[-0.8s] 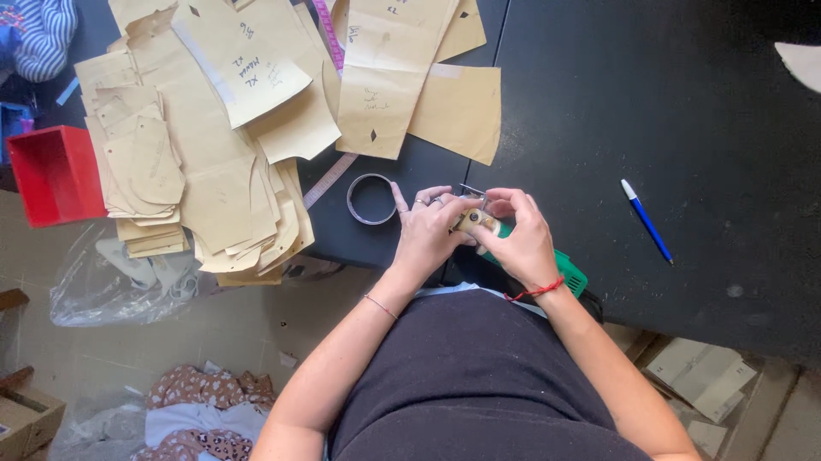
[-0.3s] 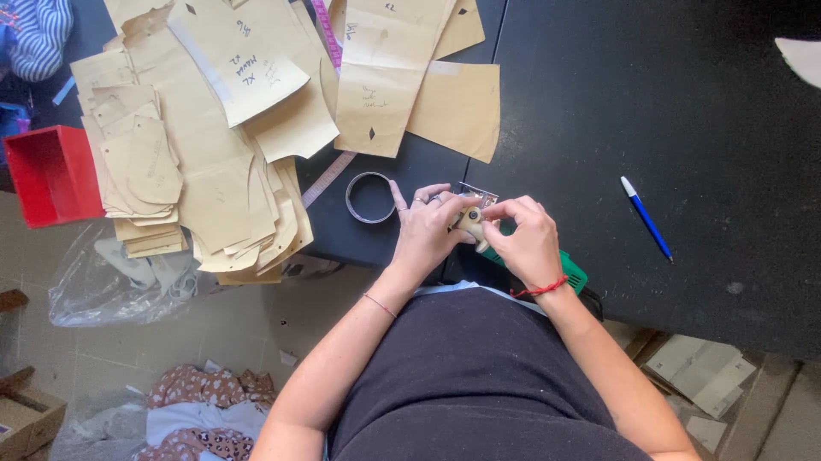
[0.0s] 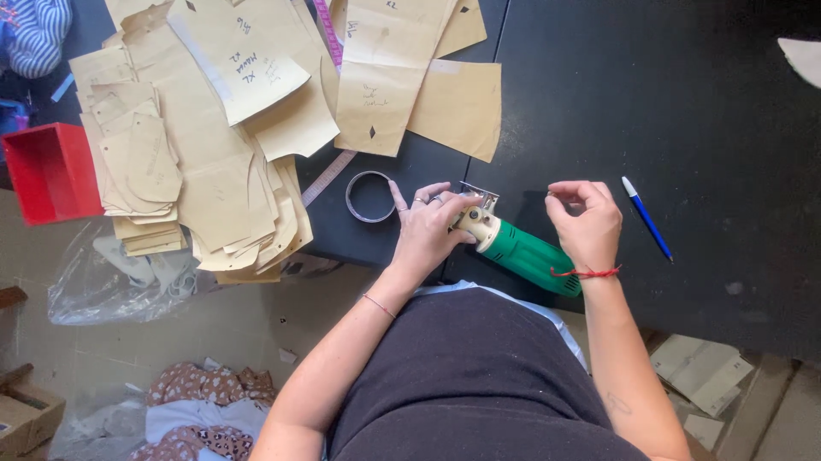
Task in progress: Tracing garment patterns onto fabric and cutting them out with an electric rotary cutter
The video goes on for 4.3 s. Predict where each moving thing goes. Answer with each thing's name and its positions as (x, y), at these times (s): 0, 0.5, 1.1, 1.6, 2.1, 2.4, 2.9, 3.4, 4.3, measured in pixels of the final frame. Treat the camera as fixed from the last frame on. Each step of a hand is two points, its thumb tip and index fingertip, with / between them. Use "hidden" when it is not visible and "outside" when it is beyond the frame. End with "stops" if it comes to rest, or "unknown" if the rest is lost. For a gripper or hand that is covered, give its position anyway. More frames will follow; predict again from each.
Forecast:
small red jar with white label: hidden outside outside outside outside outside (68, 288) (147, 242) (479, 316)
red jar lid: hidden hidden hidden hidden outside outside (50, 288) (167, 232) (504, 319)
thin metal tool with white handle: hidden hidden hidden hidden hidden hidden hidden (273, 172) (544, 343)
left hand: (474, 243)/(480, 201) (307, 186)/(305, 180) outside outside outside outside (34, 300)/(69, 274) (123, 258)/(165, 220) (481, 269)/(481, 313)
right hand: (551, 200)/(553, 188) (526, 211)/(531, 198) (436, 170)/(448, 157) (422, 179)/(435, 167) (189, 162)/(188, 150) outside outside (266, 185)/(267, 199) (501, 350)/(531, 344)

